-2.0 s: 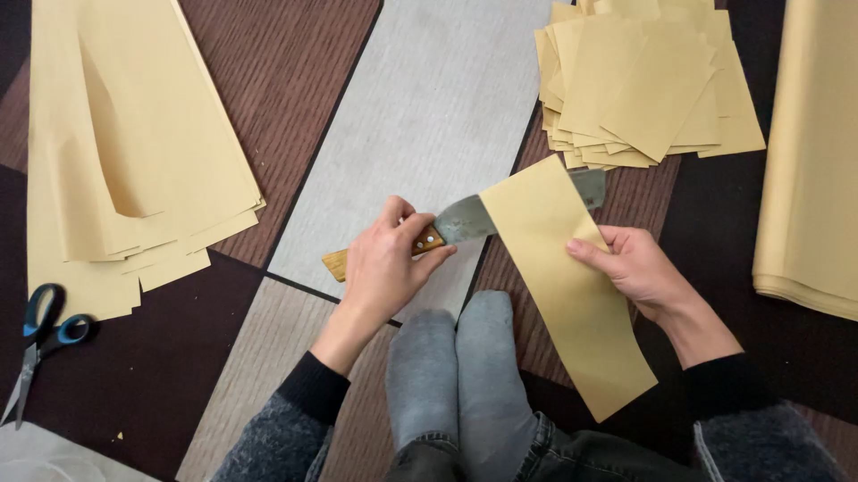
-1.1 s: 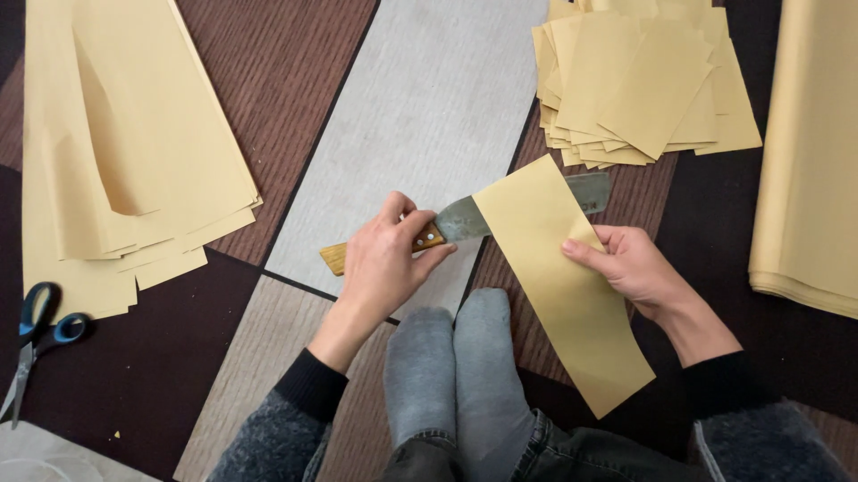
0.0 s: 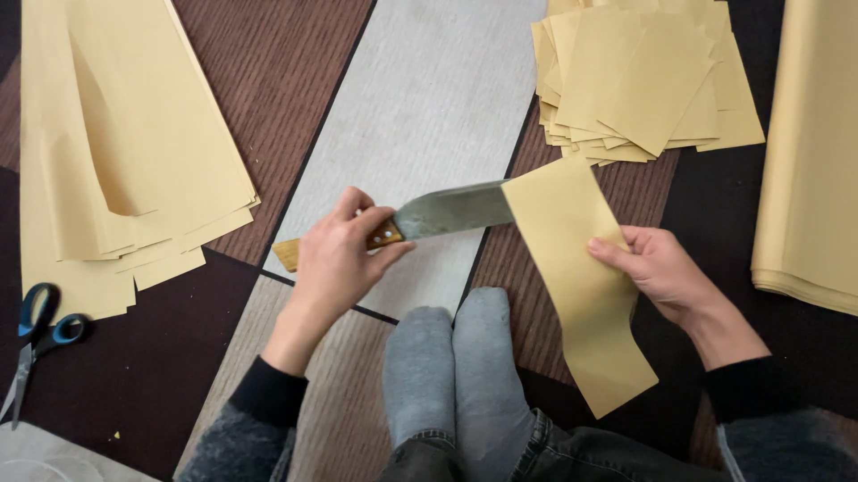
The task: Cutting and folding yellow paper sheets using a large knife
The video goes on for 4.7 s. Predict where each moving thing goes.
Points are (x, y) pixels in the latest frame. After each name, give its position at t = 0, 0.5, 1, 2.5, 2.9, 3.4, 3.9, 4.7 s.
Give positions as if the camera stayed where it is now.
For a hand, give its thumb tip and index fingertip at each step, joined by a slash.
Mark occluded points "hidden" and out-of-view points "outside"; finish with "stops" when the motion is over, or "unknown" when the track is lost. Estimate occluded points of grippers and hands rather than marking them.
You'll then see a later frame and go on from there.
large knife with wooden handle: (420, 218) (457, 221) (429, 219) (423, 217) (449, 217) (414, 210) (340, 166) (327, 179)
yellow paper strip: (581, 284) (559, 286) (582, 286) (569, 289) (550, 294) (555, 293) (566, 259) (584, 201)
left hand: (407, 252)/(393, 219) (448, 254)/(436, 221) (414, 252)/(401, 220) (410, 250)/(396, 217) (437, 252)/(425, 217) (399, 243)/(386, 208) (337, 208)/(307, 189) (429, 209)/(413, 172)
right hand: (593, 248)/(594, 254) (562, 255)/(564, 261) (589, 248)/(590, 254) (582, 256)/(581, 263) (551, 267)/(554, 274) (560, 268)/(561, 271) (571, 226)/(567, 226) (601, 157)/(604, 194)

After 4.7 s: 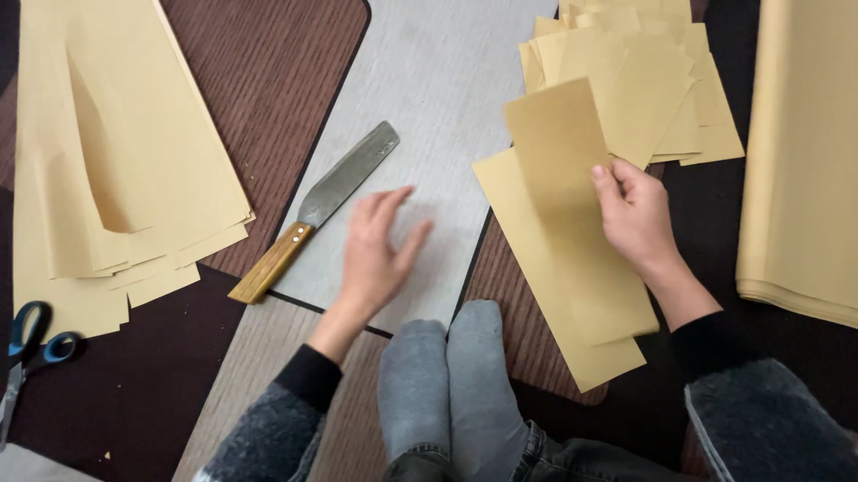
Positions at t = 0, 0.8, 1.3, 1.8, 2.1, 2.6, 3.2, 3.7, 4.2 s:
yellow paper strip: (579, 214) (451, 185) (470, 227) (469, 228) (470, 229) (470, 232) stops
left hand: (428, 223)/(413, 187) (373, 164)/(379, 166) (413, 216)/(417, 179) (485, 271)/(481, 227) (487, 276)/(483, 233) (429, 243)/(426, 200) stops
right hand: (594, 172)/(599, 208) (565, 245)/(564, 237) (536, 232)/(538, 229) (540, 220)/(530, 231) (518, 233)/(519, 239) (523, 233)/(526, 240) stops

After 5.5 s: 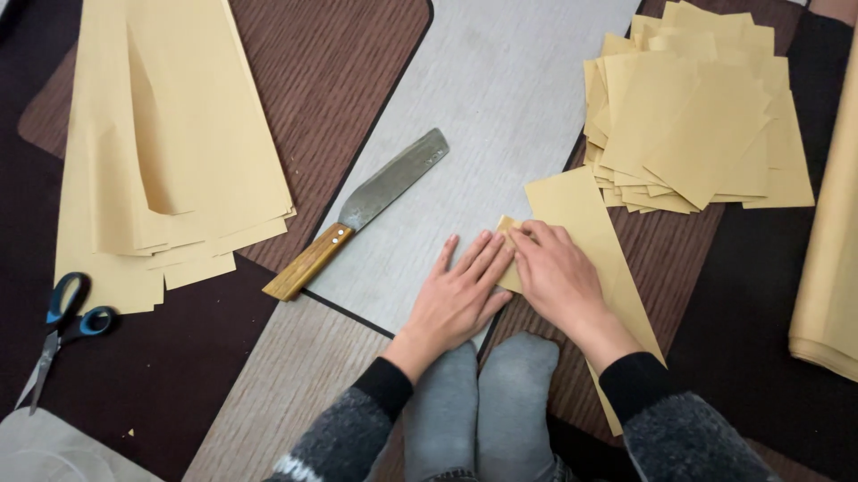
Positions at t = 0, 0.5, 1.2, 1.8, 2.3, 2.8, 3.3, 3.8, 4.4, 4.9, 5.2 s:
yellow paper strip: (516, 261) (516, 239) (517, 262) (515, 268) (516, 268) (512, 263) (529, 260) (551, 293) (532, 268) (532, 292) (556, 286)
left hand: (511, 296)/(512, 245) (506, 306)/(506, 257) (507, 309)/(508, 259) (501, 267)/(507, 242) (493, 286)/(499, 267) (481, 321)/(488, 304) (477, 314)/(483, 302) (477, 286)/(482, 257) (473, 227)/(476, 234) (465, 238)/(467, 247) (406, 237)/(397, 222)
right hand: (522, 257)/(514, 234) (514, 262)/(503, 242) (524, 241)/(510, 220) (523, 246)/(509, 226) (524, 246)/(509, 227) (522, 246)/(507, 226) (530, 265)/(549, 219) (550, 269)/(558, 259) (544, 274)/(546, 267) (535, 304)/(539, 304) (563, 297)/(566, 297)

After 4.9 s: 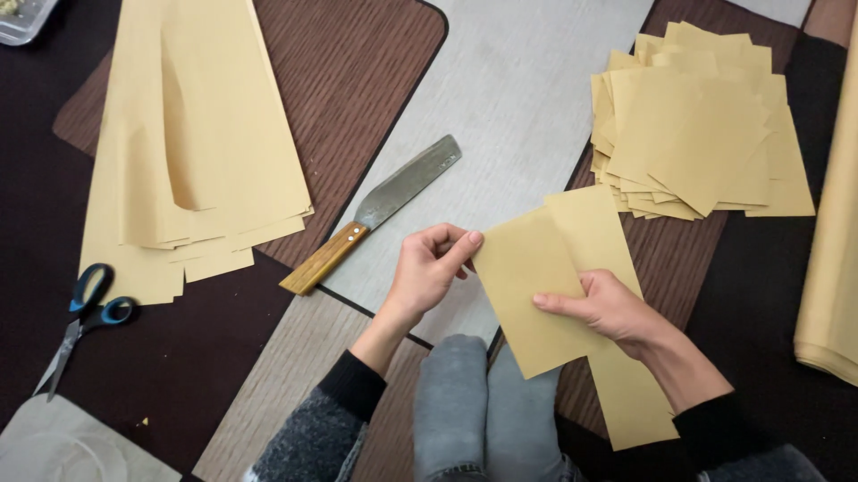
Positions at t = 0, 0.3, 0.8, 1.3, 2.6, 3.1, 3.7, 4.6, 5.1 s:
large knife with wooden handle: (375, 209) (375, 209) (380, 209) (445, 243) (509, 249) (472, 244) (513, 251) (516, 251) (476, 245)
yellow paper strip: (540, 292) (563, 288) (602, 277) (650, 275) (598, 288) (635, 287) (602, 294) (598, 297) (639, 294)
left hand: (476, 236)/(477, 246) (418, 235)/(409, 220) (363, 245)/(349, 209) (430, 273)/(410, 246) (492, 276)/(478, 244) (455, 270)/(441, 239) (497, 276)/(484, 245) (500, 278)/(489, 244) (460, 269)/(445, 240)
right hand: (543, 305)/(546, 305) (570, 299)/(573, 299) (609, 286)/(598, 296) (655, 284)/(639, 291) (602, 299)/(595, 300) (637, 298)/(633, 304) (605, 305)/(601, 308) (602, 309)/(598, 312) (644, 305)/(637, 314)

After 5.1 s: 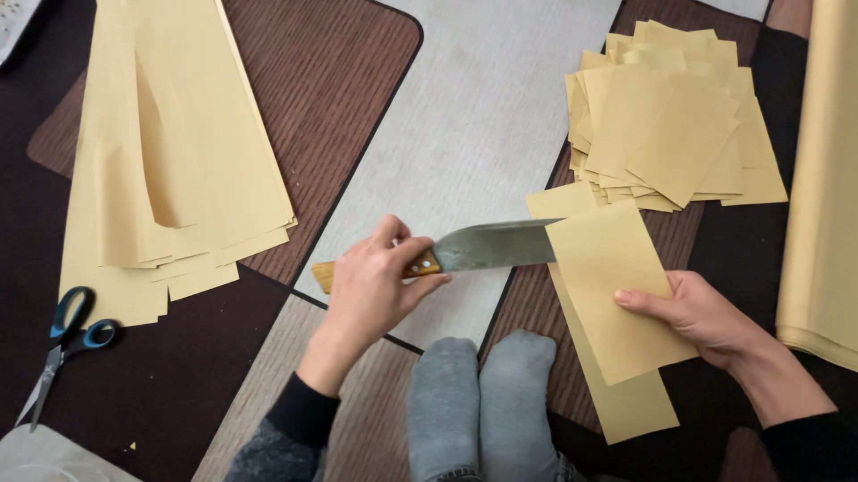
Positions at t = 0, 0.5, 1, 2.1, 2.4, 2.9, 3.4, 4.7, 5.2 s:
large knife with wooden handle: (459, 250) (499, 260) (496, 260) (511, 259) (506, 255) (432, 213) (391, 221) stops
yellow paper strip: (619, 291) (585, 307) (605, 302) (602, 317) (607, 322) (612, 316) (592, 285) (710, 102) (710, 102)
yellow paper strip: (630, 399) (630, 399) (630, 399) (630, 399) (630, 399) (630, 399) (630, 399) (630, 399) (605, 327)
left hand: (445, 275)/(429, 247) (486, 284)/(472, 254) (478, 281)/(464, 254) (497, 287)/(487, 256) (485, 281)/(472, 249) (421, 242)/(397, 223) (438, 257)/(417, 217) (510, 256)/(514, 257) (507, 258)/(508, 256)
right hand: (624, 301)/(619, 310) (591, 316)/(588, 319) (611, 314)/(609, 320) (605, 327)/(605, 334) (609, 331)/(612, 341) (617, 330)/(617, 340) (602, 303)/(594, 313) (684, 258)/(708, 258) (593, 313)/(627, 286)

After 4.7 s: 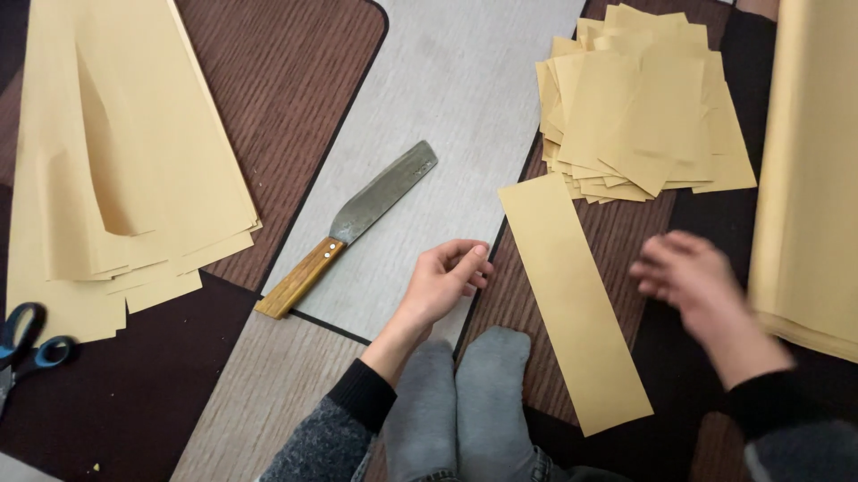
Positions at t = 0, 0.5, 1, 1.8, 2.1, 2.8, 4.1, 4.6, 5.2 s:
yellow paper strip: (575, 303) (567, 314) (546, 270) (474, 250) (496, 248) stops
left hand: (481, 248)/(485, 248) (478, 250)/(480, 248) (501, 246)/(479, 231) (410, 219)/(400, 179) (503, 281)/(524, 244) (521, 300)/(516, 252) (453, 262)/(457, 222) stops
right hand: (652, 241)/(675, 240) (568, 299)/(599, 271) (573, 272)/(572, 256) (554, 265)/(552, 267) (558, 258)/(556, 258) (543, 259)/(547, 264) stops

